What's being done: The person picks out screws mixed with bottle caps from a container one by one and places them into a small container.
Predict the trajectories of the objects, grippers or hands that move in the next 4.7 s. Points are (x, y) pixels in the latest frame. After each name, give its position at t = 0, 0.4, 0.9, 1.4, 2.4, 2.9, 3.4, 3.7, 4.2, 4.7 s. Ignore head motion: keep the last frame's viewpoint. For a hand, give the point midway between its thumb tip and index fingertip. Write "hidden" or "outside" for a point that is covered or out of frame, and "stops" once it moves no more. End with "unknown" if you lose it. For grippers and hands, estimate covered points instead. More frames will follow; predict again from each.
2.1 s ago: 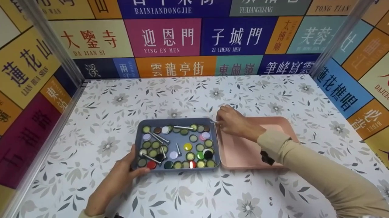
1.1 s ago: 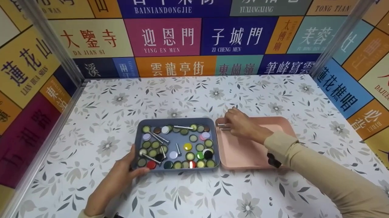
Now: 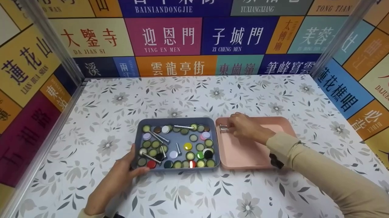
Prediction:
right hand: (234, 128) (233, 128) (232, 128) (232, 127) (228, 125) (225, 123) (222, 122) (221, 121) (215, 122) (209, 123)

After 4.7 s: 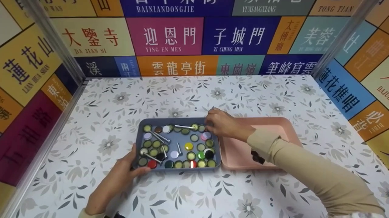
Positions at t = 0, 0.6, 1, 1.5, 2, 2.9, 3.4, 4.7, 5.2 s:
right hand: (210, 123) (205, 124) (203, 124) (200, 126) (196, 127) (196, 127) (198, 127) (196, 124) (198, 123)

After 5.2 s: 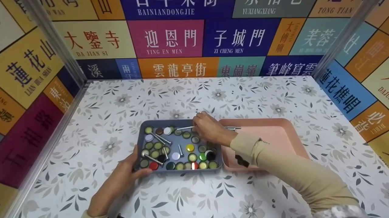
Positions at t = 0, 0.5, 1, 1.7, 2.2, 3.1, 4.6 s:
long silver screw: (187, 128) (190, 128) (197, 126) (208, 125) (213, 124) (228, 126) (231, 129)
right hand: (199, 124) (203, 124) (211, 123) (220, 121) (225, 123) (241, 124) (244, 129)

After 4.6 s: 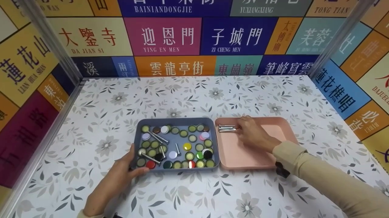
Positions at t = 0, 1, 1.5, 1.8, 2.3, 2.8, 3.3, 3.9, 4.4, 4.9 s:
right hand: (241, 128) (239, 127) (232, 123) (229, 122) (219, 124) (214, 129) (207, 133) (198, 141) (191, 145) (188, 150)

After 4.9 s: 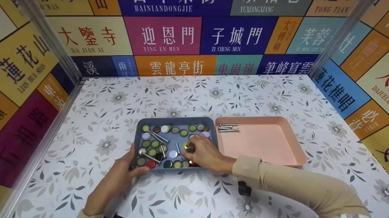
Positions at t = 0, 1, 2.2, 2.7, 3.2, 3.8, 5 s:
short silver screw: (178, 148) (178, 148) (178, 147) (180, 147) (182, 145) (190, 141) (206, 135)
right hand: (188, 149) (182, 149) (184, 147) (188, 146) (190, 143) (197, 139) (212, 133)

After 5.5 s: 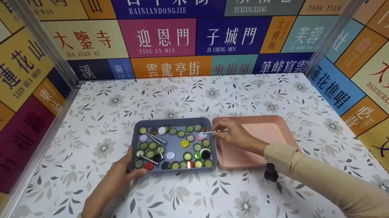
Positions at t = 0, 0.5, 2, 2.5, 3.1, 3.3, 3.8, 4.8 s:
short silver screw: (210, 133) (217, 131) (223, 136) (223, 136) (223, 136) (223, 137) hidden hidden
right hand: (216, 131) (223, 129) (229, 134) (229, 133) (229, 133) (229, 131) (221, 132) (209, 138)

